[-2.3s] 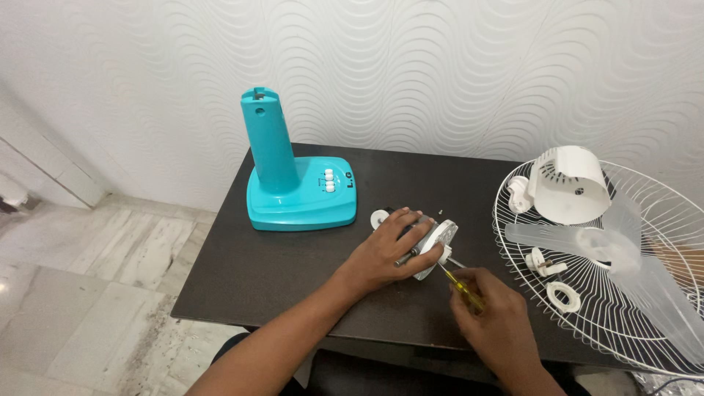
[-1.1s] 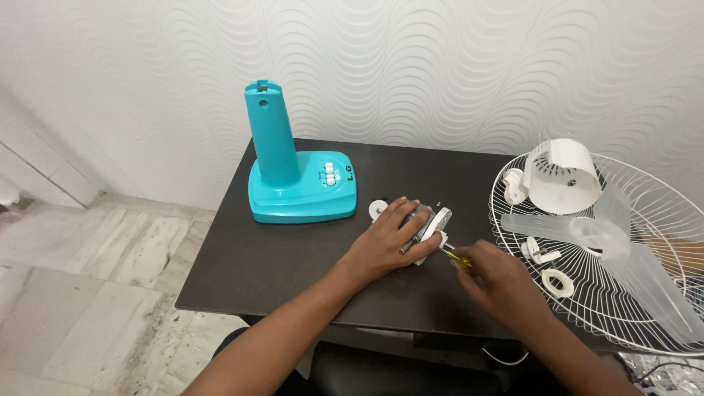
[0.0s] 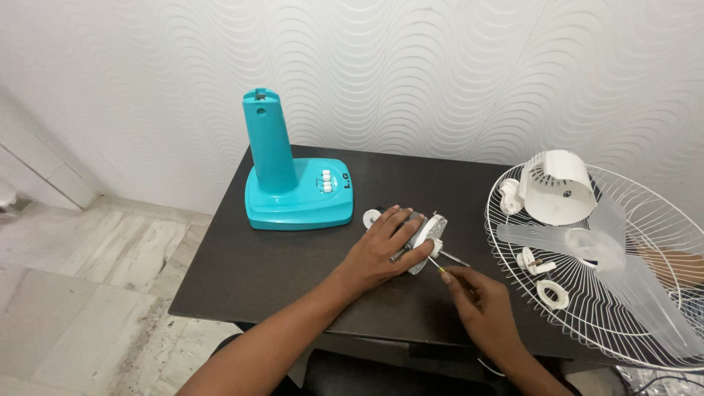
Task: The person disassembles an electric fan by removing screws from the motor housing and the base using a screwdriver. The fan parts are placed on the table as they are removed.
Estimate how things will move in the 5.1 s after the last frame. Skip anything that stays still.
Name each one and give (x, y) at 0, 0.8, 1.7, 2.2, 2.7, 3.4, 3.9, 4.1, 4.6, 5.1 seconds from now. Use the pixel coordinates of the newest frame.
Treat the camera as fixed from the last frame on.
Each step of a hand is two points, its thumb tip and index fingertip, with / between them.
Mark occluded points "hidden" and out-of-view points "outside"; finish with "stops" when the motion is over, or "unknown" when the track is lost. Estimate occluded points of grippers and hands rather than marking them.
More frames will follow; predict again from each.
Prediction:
fan motor with white round plate: (416, 240) (397, 218) stops
small metal screw: (435, 212) hidden hidden (440, 215) (436, 212) (415, 217) stops
left hand: (417, 251)/(432, 242) (405, 245)/(387, 203) (400, 243)/(386, 199) (400, 242)/(385, 197) (402, 242)/(388, 200) stops
right hand: (448, 283)/(445, 275) (441, 255)/(452, 256) (438, 219)/(442, 215) (439, 221)/(440, 213) (445, 221)/(444, 209) (421, 228)/(424, 219) (419, 228)/(423, 222) (420, 228)/(424, 219) (422, 227)/(421, 216) (416, 226)/(421, 217)

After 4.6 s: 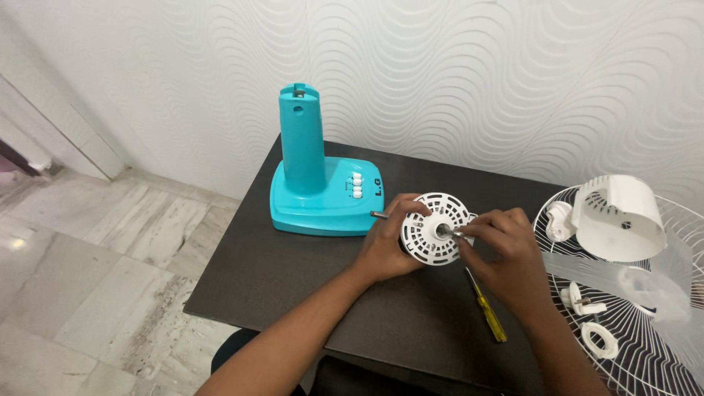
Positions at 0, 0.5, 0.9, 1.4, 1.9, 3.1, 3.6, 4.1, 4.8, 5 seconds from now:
yellow-handled screwdriver: (484, 303) (484, 303) (484, 303) (484, 303) (512, 281) (489, 235) (484, 242) stops
right hand: (460, 244)/(460, 232) (453, 243)/(460, 233) (457, 243)/(461, 232) (479, 249)/(494, 253) (510, 290)/(516, 278) (500, 247)/(495, 230) (483, 244)/(497, 238) (483, 249)/(506, 243) (482, 252)/(497, 241) (481, 254)/(499, 236)

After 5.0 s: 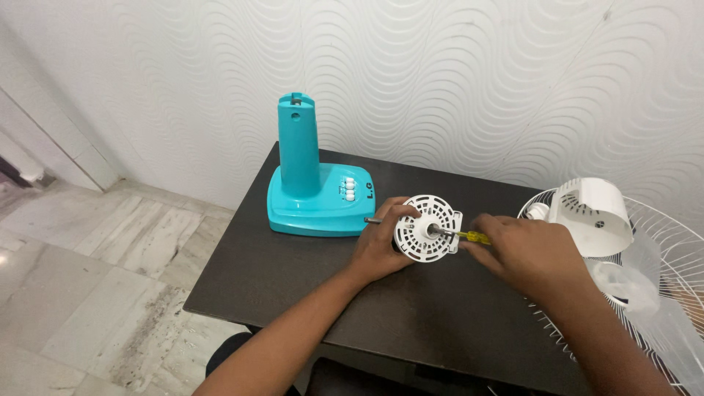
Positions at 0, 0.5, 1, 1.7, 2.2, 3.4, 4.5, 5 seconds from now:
right hand: (468, 248)/(484, 232) (467, 247)/(475, 228) (472, 248)/(474, 231) (465, 246)/(472, 232) (462, 250)/(466, 228) (460, 245)/(462, 232) (462, 243)/(462, 228) (460, 248)/(464, 237)

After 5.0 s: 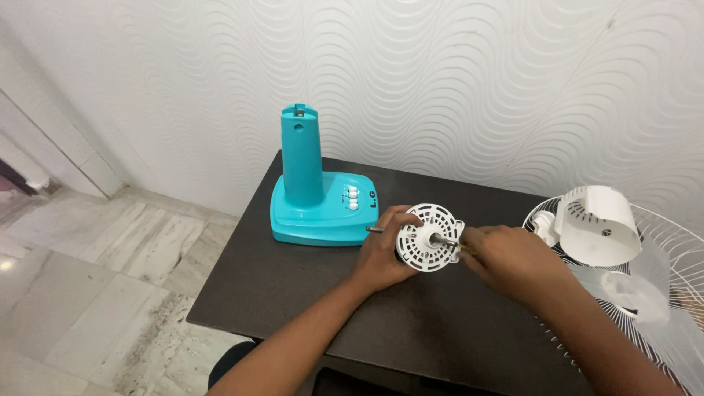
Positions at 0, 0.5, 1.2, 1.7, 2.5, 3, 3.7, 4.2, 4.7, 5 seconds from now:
yellow-handled screwdriver: (466, 249) (466, 268) (469, 279) (471, 276) (496, 268) (468, 239) (462, 240) stops
left hand: (433, 261)/(419, 220) (430, 267)/(425, 234) (433, 269)/(431, 242) (432, 272)/(430, 241) (432, 271)/(419, 224) stops
right hand: (462, 257)/(466, 245) (468, 275)/(465, 262) (469, 288)/(469, 272) (466, 270)/(461, 277) (481, 276)/(488, 261) (487, 252)/(473, 240) (499, 251)/(467, 234) (500, 250)/(456, 233) (494, 250)/(456, 234) (481, 248)/(453, 237)

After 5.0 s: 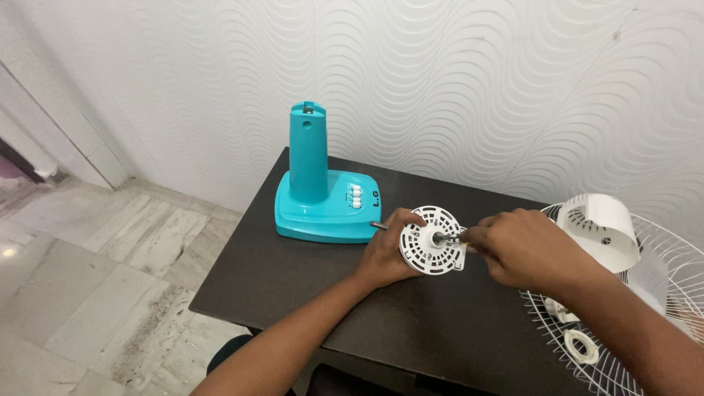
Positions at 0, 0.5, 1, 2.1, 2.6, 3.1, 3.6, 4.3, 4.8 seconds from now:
fan motor with white round plate: (430, 241) (431, 229) (434, 227) (435, 238) (440, 241) (447, 241) (453, 236) (458, 231) (458, 230)
yellow-handled screwdriver: (466, 244) (495, 253) (480, 275) (477, 282) stops
left hand: (438, 267)/(423, 221) (440, 257)/(416, 211) (441, 257)/(419, 209) (418, 230)/(417, 213) (416, 221)/(431, 222) (423, 230)/(431, 225) (436, 246)/(415, 216) (434, 270)/(471, 224) (444, 262)/(471, 222)
right hand: (488, 251)/(460, 239) (492, 256)/(495, 242) (462, 278)/(472, 270) (448, 294)/(471, 260) (464, 289)/(461, 269) (441, 301)/(468, 270) (456, 282)/(481, 266) (457, 269)/(473, 258) (455, 279)/(468, 273)

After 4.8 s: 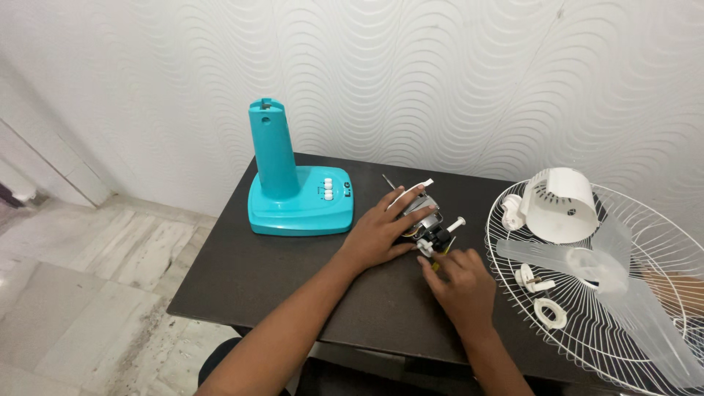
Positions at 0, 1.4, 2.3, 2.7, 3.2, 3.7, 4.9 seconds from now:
white vented motor housing: (560, 205) (560, 205) (572, 185) (437, 183) (377, 182) (434, 215) (554, 214)
left hand: (414, 248)/(432, 207) (417, 251)/(427, 203) (391, 209)/(387, 187) (379, 197)/(393, 184) (342, 178)/(356, 163) (390, 228)/(388, 186) (397, 215)/(397, 204)
right hand: (424, 263)/(436, 256) (583, 230)/(576, 219) (568, 208)/(608, 191) (448, 229)/(474, 177) (419, 239)/(430, 214) (428, 253)/(491, 217) (497, 266)/(526, 260)

